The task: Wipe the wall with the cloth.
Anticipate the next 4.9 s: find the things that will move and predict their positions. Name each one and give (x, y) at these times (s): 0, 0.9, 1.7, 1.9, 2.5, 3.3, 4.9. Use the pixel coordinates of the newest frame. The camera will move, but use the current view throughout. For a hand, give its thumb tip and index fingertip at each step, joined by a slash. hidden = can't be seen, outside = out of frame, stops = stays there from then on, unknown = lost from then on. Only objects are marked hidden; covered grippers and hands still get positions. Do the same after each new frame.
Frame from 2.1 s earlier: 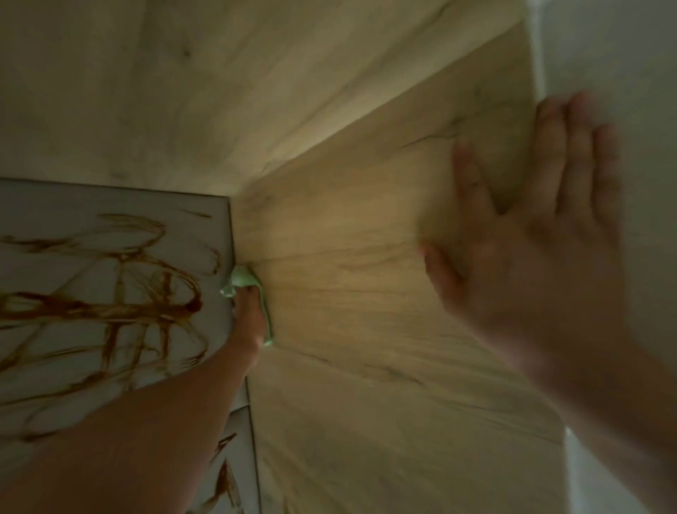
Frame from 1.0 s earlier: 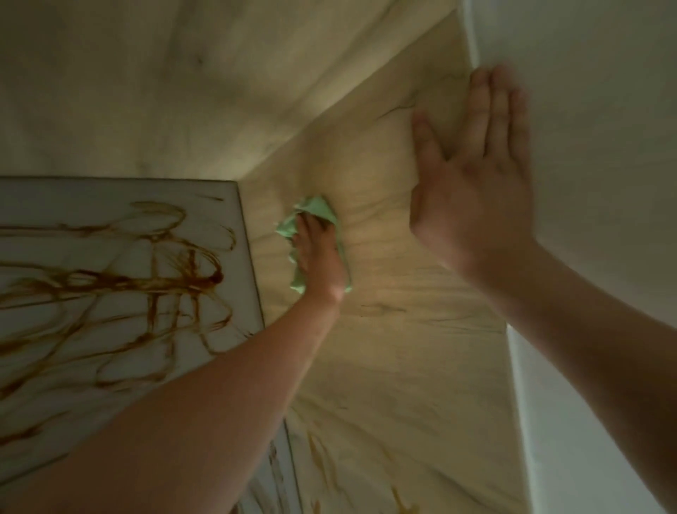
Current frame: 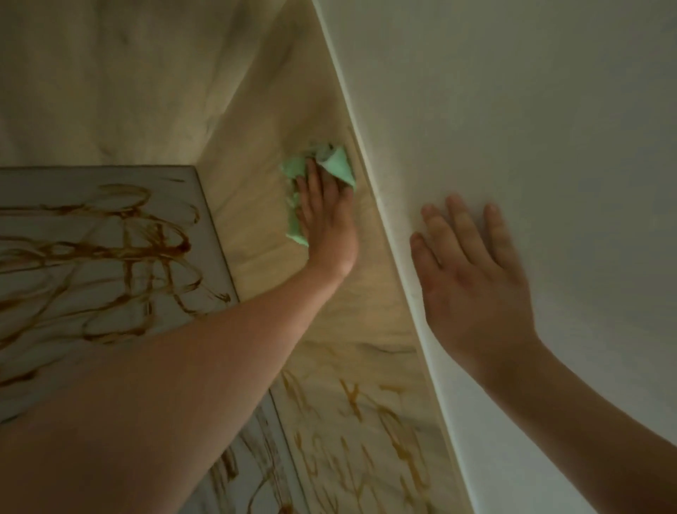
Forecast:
green cleaning cloth: (319, 180) (349, 286) (308, 306) (338, 317) (281, 241) (293, 198) (244, 277)
left hand: (331, 194)/(325, 168) (371, 313)/(369, 280) (322, 331)/(328, 304) (370, 359)/(373, 322) (293, 256)/(290, 234) (314, 221)/(314, 191) (248, 273)/(269, 277)
right hand: (444, 254)/(435, 239) (436, 326)/(429, 303) (389, 299)/(372, 267) (378, 283)/(367, 248) (391, 291)/(362, 252) (343, 278)/(349, 221) (340, 276)/(352, 222)

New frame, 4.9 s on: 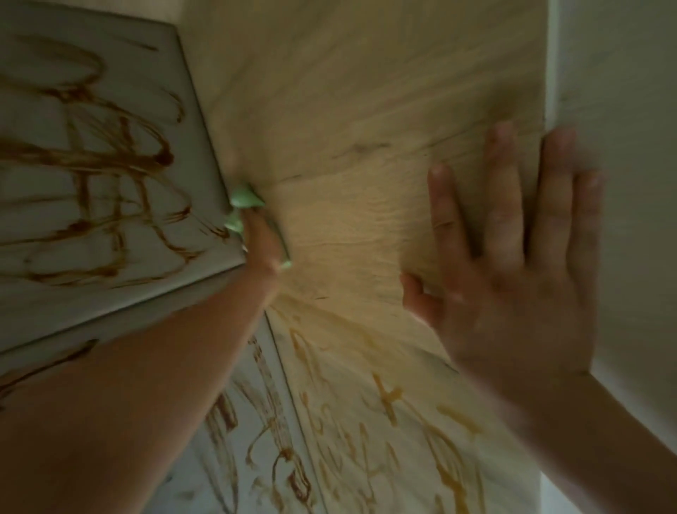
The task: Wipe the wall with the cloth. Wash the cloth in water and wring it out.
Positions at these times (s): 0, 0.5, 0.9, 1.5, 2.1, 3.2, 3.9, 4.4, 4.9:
green cleaning cloth: (250, 212) (248, 237) (357, 255) (261, 265) (389, 329) hidden hidden hidden hidden
left hand: (255, 208)/(282, 213) (249, 228)/(267, 234) (375, 255)/(343, 225) (270, 257)/(269, 254) (391, 294)/(424, 290) unknown
right hand: (416, 256)/(470, 163) (415, 259)/(468, 159) (418, 258)/(464, 162) (436, 246)/(453, 173) (584, 397)/(541, 297) unknown

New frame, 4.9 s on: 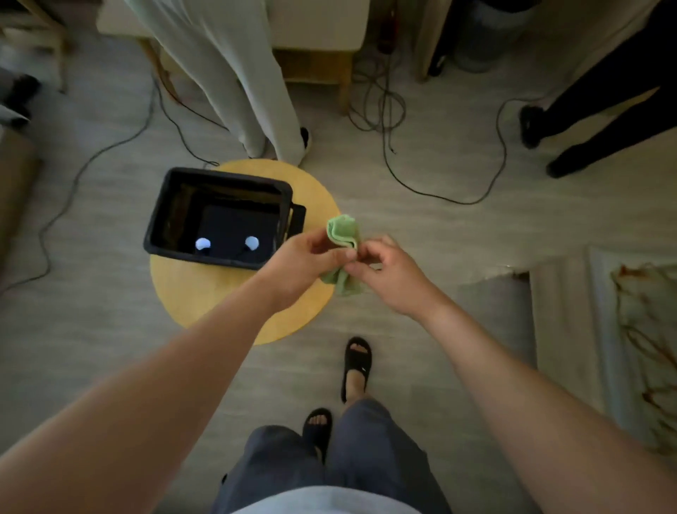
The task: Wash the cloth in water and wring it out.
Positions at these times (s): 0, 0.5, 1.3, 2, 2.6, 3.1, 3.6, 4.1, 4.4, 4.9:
green cleaning cloth: (343, 249) (268, 209) (216, 214) (231, 237) (230, 227) (213, 227) (226, 230) (220, 229) (229, 225) (227, 225)
left hand: (350, 253)/(352, 244) (217, 189)/(234, 187) (187, 197)/(196, 201) (217, 222)/(227, 229) (224, 208)/(236, 217) (225, 221)/(232, 224) (211, 223)/(221, 220) (215, 225)/(228, 227) (203, 228)/(213, 218) (223, 238)/(194, 219)
right hand: (345, 265)/(355, 266) (308, 183)/(295, 195) (242, 211)/(247, 207) (244, 223)/(252, 234) (238, 203)/(245, 222) (208, 212)/(207, 226) (249, 209)/(263, 218) (218, 222)/(219, 226) (259, 212)/(257, 217) (237, 235)/(245, 237)

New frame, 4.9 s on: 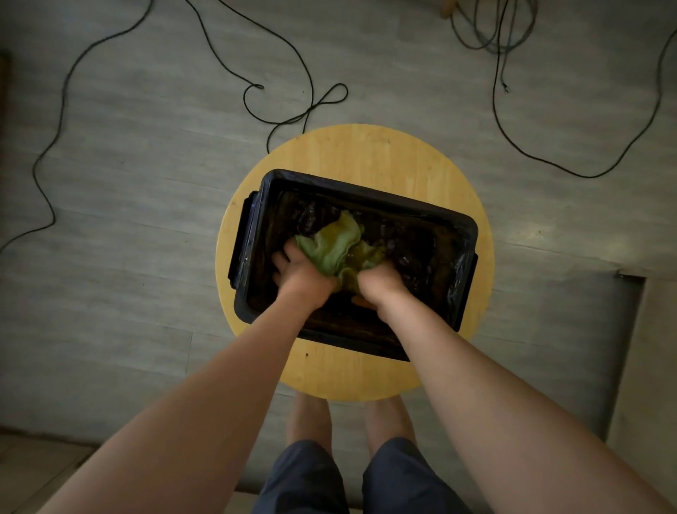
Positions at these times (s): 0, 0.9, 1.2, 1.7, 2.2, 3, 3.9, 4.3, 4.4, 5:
green cleaning cloth: (338, 251) (342, 272) (337, 265) (349, 260) (332, 261) (328, 254) (330, 257) (349, 271) (356, 265) (338, 257)
left hand: (340, 279)/(288, 237) (327, 240)/(321, 239) (346, 247)/(351, 260) (329, 243)/(332, 247) (326, 254)/(334, 259) (328, 247)/(338, 259) (336, 247)/(345, 261) unknown
right hand: (355, 269)/(358, 264) (359, 250)/(372, 244) (337, 244)/(329, 276) (376, 237)/(384, 246) (324, 263)/(334, 298) (319, 261)/(321, 291) (321, 263)/(324, 299) (370, 245)/(367, 263) (391, 245)/(399, 246) (330, 261)/(328, 289)

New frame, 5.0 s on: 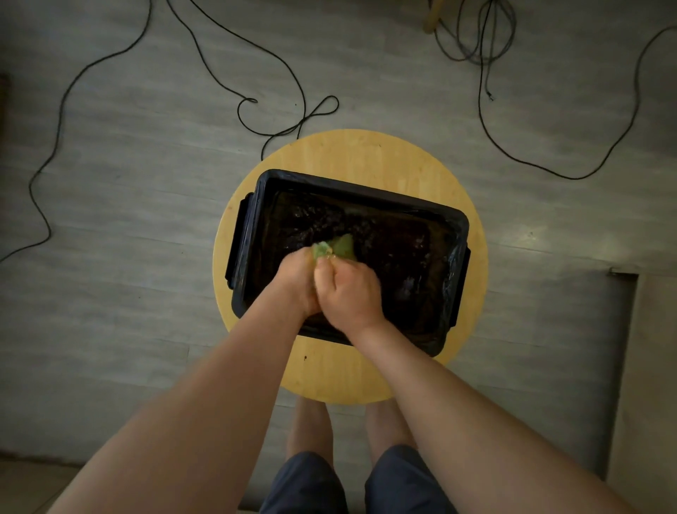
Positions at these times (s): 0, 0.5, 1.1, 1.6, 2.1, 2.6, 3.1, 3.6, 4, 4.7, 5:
green cleaning cloth: (332, 253) (334, 264) (349, 269) (338, 282) (353, 247) (368, 273) (362, 277) (360, 274) (348, 290) (363, 285) (360, 284)
left hand: (319, 255)/(330, 258) (325, 249)/(328, 252) (336, 260)/(345, 252) (338, 297)/(341, 250) (362, 268)/(344, 237) (351, 305)/(351, 246) (348, 280)/(354, 248) (347, 281)/(339, 280) (352, 313)/(345, 302) (335, 279)/(342, 251) (342, 298)/(352, 257)
right hand: (325, 256)/(324, 285) (346, 266)/(335, 279) (378, 238)/(381, 248) (335, 255)/(334, 287) (369, 234)/(346, 246) (353, 250)/(336, 260) (356, 305)/(355, 286) (361, 296)/(368, 290) (372, 275)/(374, 273) (351, 309)/(335, 285) (364, 313)/(359, 307)

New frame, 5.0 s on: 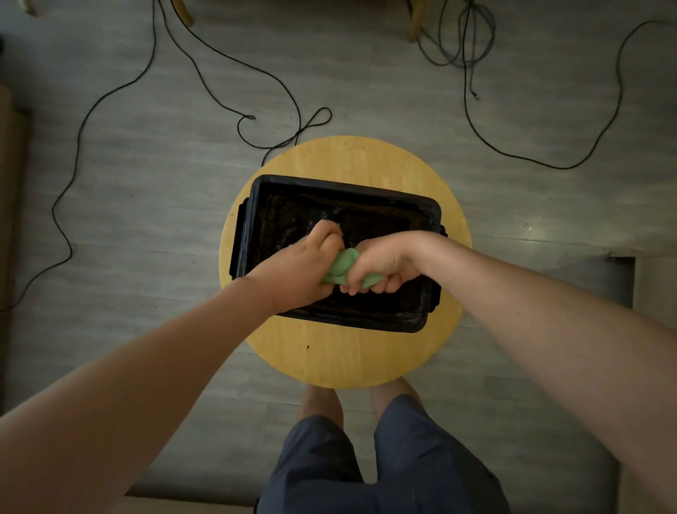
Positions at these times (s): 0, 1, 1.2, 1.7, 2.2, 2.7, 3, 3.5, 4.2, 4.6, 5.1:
green cleaning cloth: (347, 269) (343, 265) (344, 263) (357, 265) (357, 277) (349, 262) (348, 258) (342, 260) (341, 258) (334, 270) outside
left hand: (331, 281)/(338, 246) (327, 290)/(320, 286) (339, 284)/(330, 276) (334, 273)/(353, 244) (340, 291)/(361, 237) (335, 266)/(329, 265) (347, 295)/(338, 286) (355, 288)/(334, 272) (344, 279)/(327, 274) (325, 291)/(315, 272) outside
right hand: (351, 293)/(348, 290) (351, 258)/(354, 254) (354, 255)/(357, 254) (359, 296)/(365, 286) (349, 303)/(353, 299) (358, 271)/(361, 273) (358, 249)/(360, 250) (357, 239)/(363, 242) (356, 229)/(365, 235) (347, 284)/(348, 263) outside

